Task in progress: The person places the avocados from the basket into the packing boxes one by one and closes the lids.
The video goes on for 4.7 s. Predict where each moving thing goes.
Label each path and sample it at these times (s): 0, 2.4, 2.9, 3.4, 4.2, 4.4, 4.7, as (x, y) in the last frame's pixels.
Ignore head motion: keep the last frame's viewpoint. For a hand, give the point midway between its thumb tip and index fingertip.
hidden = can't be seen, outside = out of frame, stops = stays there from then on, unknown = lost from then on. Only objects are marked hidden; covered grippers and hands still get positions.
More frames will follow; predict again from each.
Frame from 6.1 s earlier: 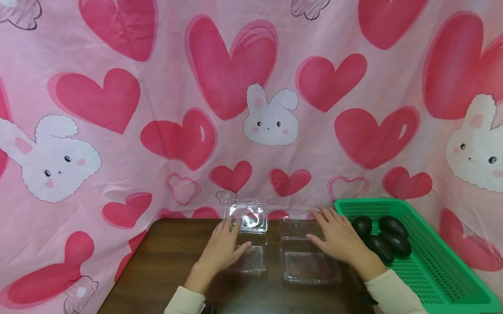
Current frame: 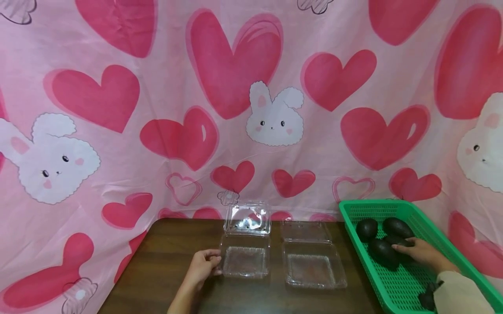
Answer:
dark avocado: (399, 245) (402, 246) (402, 243) (403, 237) (393, 224) (388, 220) (382, 218)
right hand: (404, 248) (407, 245) (406, 243) (405, 233) (395, 221) (391, 218) (384, 217)

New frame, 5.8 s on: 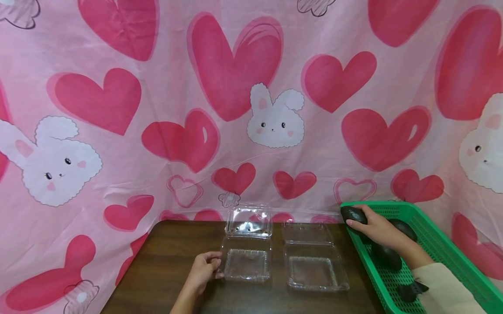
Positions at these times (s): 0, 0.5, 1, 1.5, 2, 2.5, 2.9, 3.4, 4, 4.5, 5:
dark avocado: (354, 216) (339, 219) (327, 222) (314, 225) (300, 232) (288, 235) (279, 236) (268, 240) (255, 245) (248, 249) (245, 252)
right hand: (353, 216) (337, 220) (324, 222) (311, 223) (296, 230) (285, 234) (276, 235) (264, 238) (251, 244) (244, 249) (241, 251)

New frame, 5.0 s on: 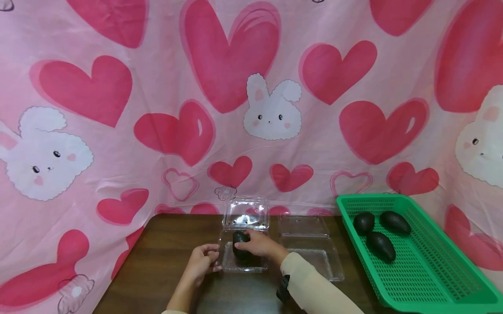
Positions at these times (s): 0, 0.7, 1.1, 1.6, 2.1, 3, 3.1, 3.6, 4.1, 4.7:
dark avocado: (241, 245) (236, 249) (236, 249) (232, 249) stops
right hand: (238, 245) (235, 249) (235, 247) (235, 246) (235, 247) (239, 236) (241, 235) (252, 233) (268, 233) (287, 229)

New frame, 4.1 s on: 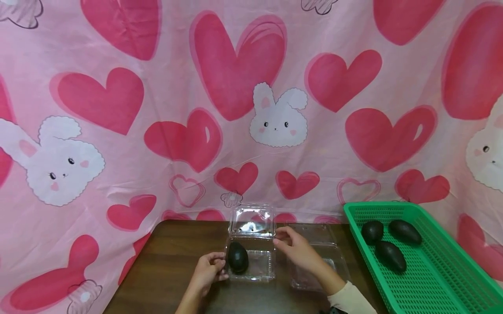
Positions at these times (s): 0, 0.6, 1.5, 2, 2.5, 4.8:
right hand: (274, 239) (293, 235) (333, 217) (353, 215) (375, 216) unknown

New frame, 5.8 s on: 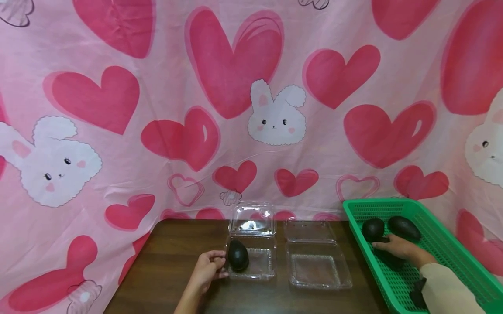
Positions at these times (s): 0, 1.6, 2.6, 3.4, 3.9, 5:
dark avocado: (387, 253) (389, 250) (393, 244) (392, 235) (380, 224) (341, 226)
right hand: (383, 242) (387, 241) (389, 234) (388, 222) (379, 212) (335, 217)

